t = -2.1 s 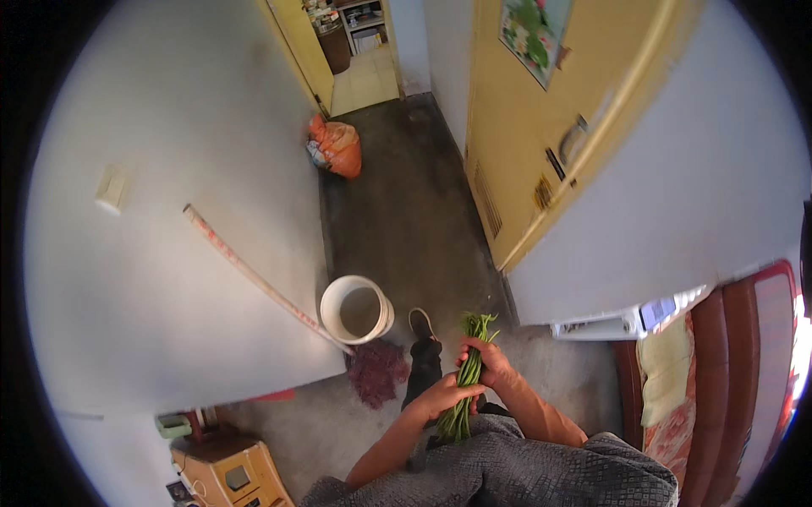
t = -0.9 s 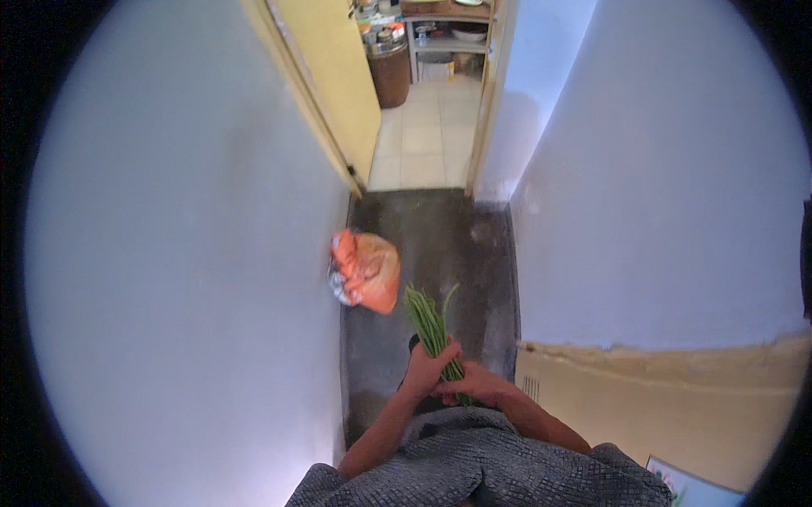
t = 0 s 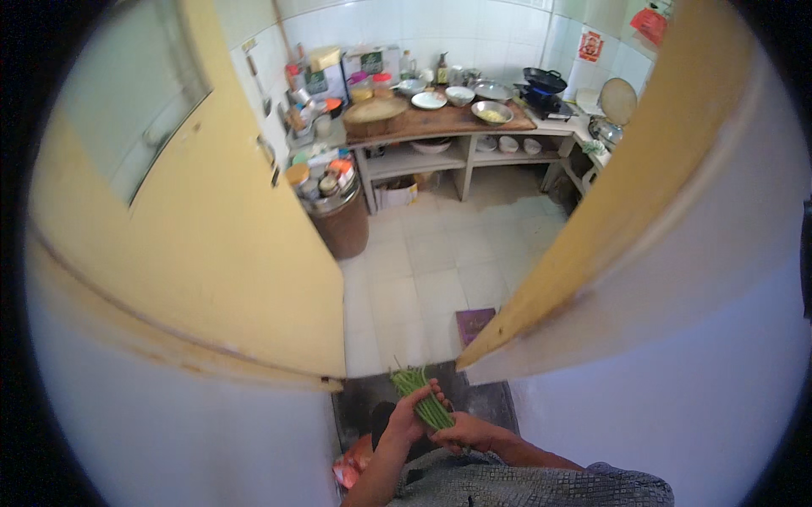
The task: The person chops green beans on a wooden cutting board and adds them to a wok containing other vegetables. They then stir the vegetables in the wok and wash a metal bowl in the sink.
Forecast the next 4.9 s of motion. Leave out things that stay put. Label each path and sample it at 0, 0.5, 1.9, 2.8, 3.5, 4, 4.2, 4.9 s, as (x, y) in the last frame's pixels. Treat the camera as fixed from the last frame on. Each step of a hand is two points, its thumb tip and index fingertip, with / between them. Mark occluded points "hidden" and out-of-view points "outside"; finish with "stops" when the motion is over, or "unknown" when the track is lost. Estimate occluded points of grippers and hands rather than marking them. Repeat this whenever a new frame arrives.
bunch of long green beans: (425, 403) (409, 289) (436, 93) (445, 105) (445, 110) (455, 112) stops
left hand: (424, 388)/(434, 382) (418, 270)/(415, 277) (442, 79)/(449, 85) (449, 99)/(444, 102) (452, 104)/(447, 107) (462, 109)/(459, 111) (469, 120)/(465, 123) (467, 117)/(465, 120)
right hand: (434, 437)/(440, 438) (399, 317)/(402, 323) (436, 112)/(438, 112) (456, 111)/(457, 118) (476, 123)/(471, 133) (494, 134)/(492, 139) (493, 137)/(493, 140) (498, 132)/(498, 135)

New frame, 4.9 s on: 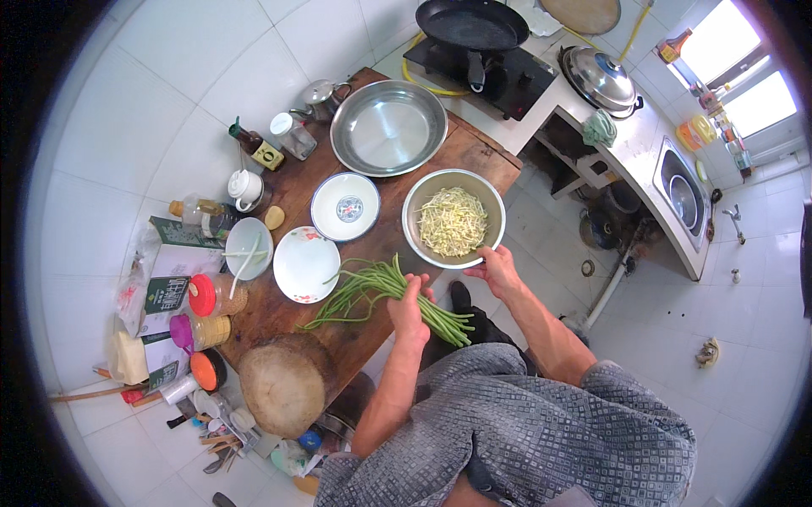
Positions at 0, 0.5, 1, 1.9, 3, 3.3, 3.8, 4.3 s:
bunch of long green beans: (398, 294) (401, 298) (405, 294) (445, 243) (455, 220) (455, 214) (475, 184) (476, 182)
small steel bowl: (453, 218) (469, 203) (468, 205) (537, 160) (563, 55) (517, 11) outside outside
pale yellow vegetable strips: (452, 222) (467, 208) (464, 210) (532, 165) (561, 57) (524, 12) (460, 26) (460, 26)
left hand: (416, 280)/(411, 277) (415, 279)/(415, 280) (418, 274)/(417, 274) (449, 212)/(450, 223) (455, 196)/(454, 202) (454, 191)/(454, 196) (482, 165)/(480, 169) (487, 166)/(485, 169)
right hand: (478, 250)/(474, 243) (487, 236)/(483, 231) (484, 237)/(474, 235) (546, 198)/(537, 199) (580, 87)/(569, 89) (534, 31)/(531, 37) (515, 3)/outside (539, 24)/(541, 21)

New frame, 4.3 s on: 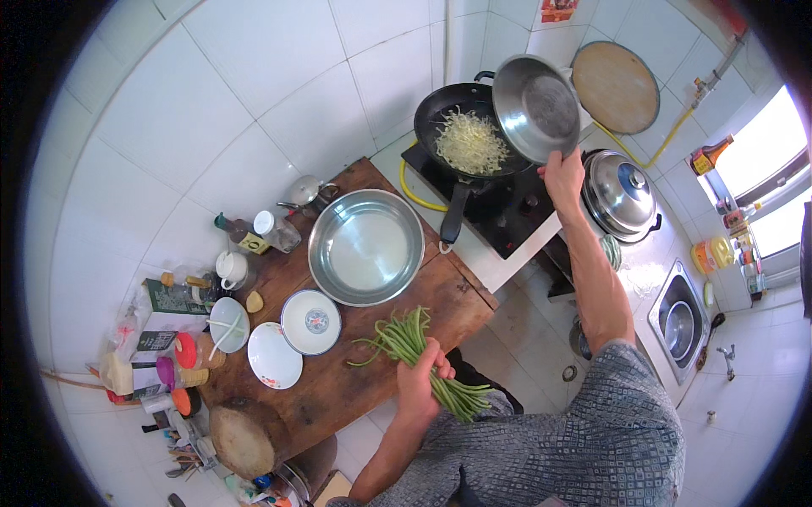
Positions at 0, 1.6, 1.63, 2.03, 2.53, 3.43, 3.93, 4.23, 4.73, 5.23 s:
bunch of long green beans: (421, 360) (365, 400) (361, 403) (327, 430) (267, 456) (237, 450) (227, 447) (232, 440) (236, 447) (248, 446)
small steel bowl: (535, 109) (447, 305) stops
left hand: (437, 345)/(435, 346) (386, 411)/(382, 403) (382, 414)/(378, 405) (317, 438)/(315, 410) (246, 453)/(261, 464) (227, 451)/(234, 446) (242, 453)/(242, 465) (250, 440)/(222, 429) (258, 429)/(234, 416) (259, 426)/(241, 416)
right hand: (555, 152)/(560, 143) (403, 434)/(386, 415) (401, 443)/(384, 420) (385, 469)/(378, 452) (357, 473)/(346, 455) (252, 430)/(237, 425) (233, 415)/(227, 400) (235, 388)/(241, 385) (233, 413)/(228, 401) (190, 409)/(181, 397)

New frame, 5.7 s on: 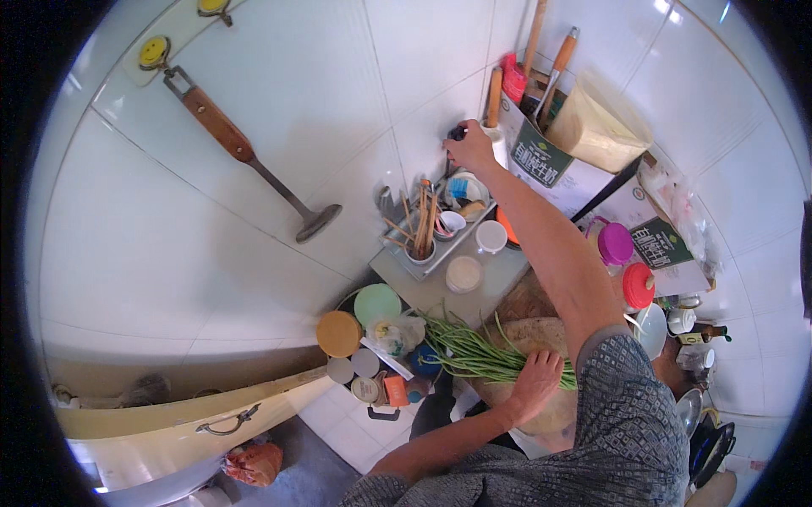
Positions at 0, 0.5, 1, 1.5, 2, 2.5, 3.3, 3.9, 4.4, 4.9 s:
bunch of long green beans: (495, 360) (497, 360) (514, 361) (529, 362) (521, 357) (525, 359) (523, 359) (520, 360) (514, 359) (513, 358)
black-handled cleaver: (454, 147) (583, 124) (626, 350) (587, 372) (585, 372) (587, 374) (589, 382) (571, 385) (566, 375) (567, 361)
left hand: (548, 381)/(550, 362) (551, 384)/(563, 356) (546, 388)/(557, 354) (546, 367)/(549, 346) (534, 349)/(538, 343) (552, 358)/(554, 349) (543, 365)/(545, 349) (537, 382)/(548, 355) stops
right hand: (443, 142)/(461, 129) (622, 142)/(625, 134) (607, 392)/(608, 390) (583, 411)/(580, 409) (582, 413)/(579, 413) (581, 416)/(577, 415) (578, 422)/(575, 419) (568, 432)/(564, 417) (565, 420)/(560, 408) (560, 407)/(559, 393)

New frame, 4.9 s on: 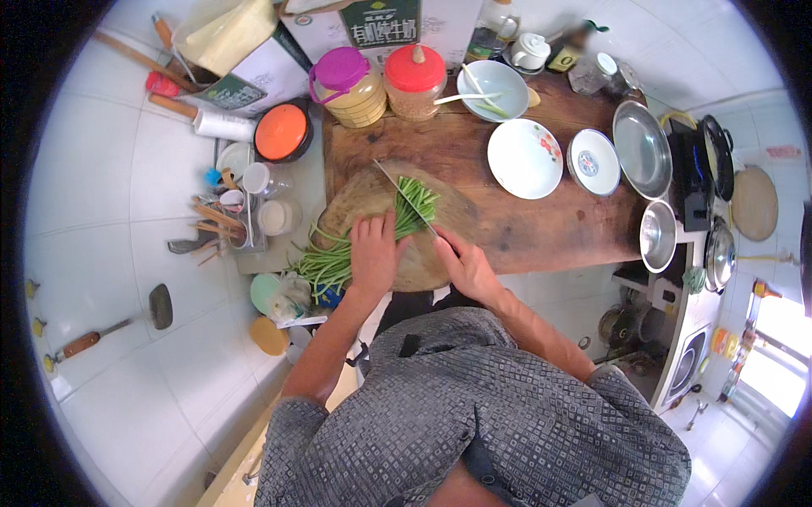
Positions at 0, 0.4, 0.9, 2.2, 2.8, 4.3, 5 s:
bunch of long green beans: (362, 241) (359, 247) (352, 247) (348, 252) (347, 253) (341, 259) (339, 258)
black-handled cleaver: (407, 199) (397, 199) (415, 199) (413, 232) (392, 213) (399, 240) (380, 209)
left hand: (406, 240)/(391, 209) (405, 242)/(392, 216) (405, 237)/(384, 207) (394, 249)/(377, 222) (393, 251)/(380, 224) (386, 256)/(373, 232) (385, 252)/(373, 230)
right hand: (438, 245)/(435, 230) (428, 241)/(428, 223) (446, 240)/(443, 227) (446, 274)/(443, 263) (418, 252)/(418, 241) (433, 280)/(431, 273) (408, 250)/(407, 237)

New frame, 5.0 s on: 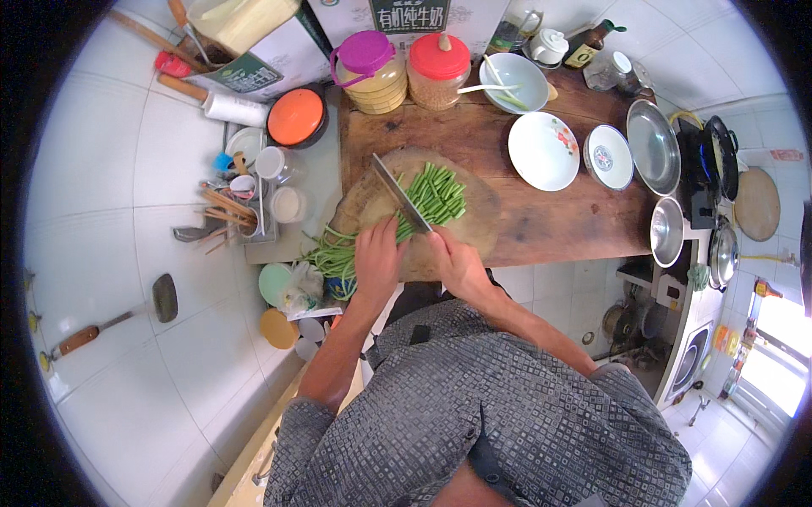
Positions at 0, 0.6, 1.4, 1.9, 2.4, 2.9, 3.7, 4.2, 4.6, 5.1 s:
bunch of long green beans: (358, 247) (355, 247) (353, 248) (350, 232) (362, 231) (360, 234) (353, 243) (350, 247) (354, 250) (350, 240)
black-handled cleaver: (403, 196) (410, 231) (387, 197) (406, 214) (424, 216) (420, 211) (398, 216) (384, 206) (391, 203) (416, 215)
left hand: (406, 241)/(395, 218) (402, 251)/(379, 216) (388, 245)/(381, 216) (380, 219)/(363, 195) (394, 218)/(374, 186) (393, 237)/(370, 221) (390, 235)/(375, 229) (389, 237)/(377, 229) (393, 247)/(382, 238) (387, 230)/(375, 221)
right hand: (433, 239)/(430, 226) (447, 271)/(444, 260) (419, 234)/(419, 230) (440, 249)/(436, 247) (456, 251)/(454, 272) (459, 258)/(452, 252) (444, 250)/(440, 240) (418, 240)/(418, 234) (422, 241)/(421, 236) (446, 255)/(442, 256)

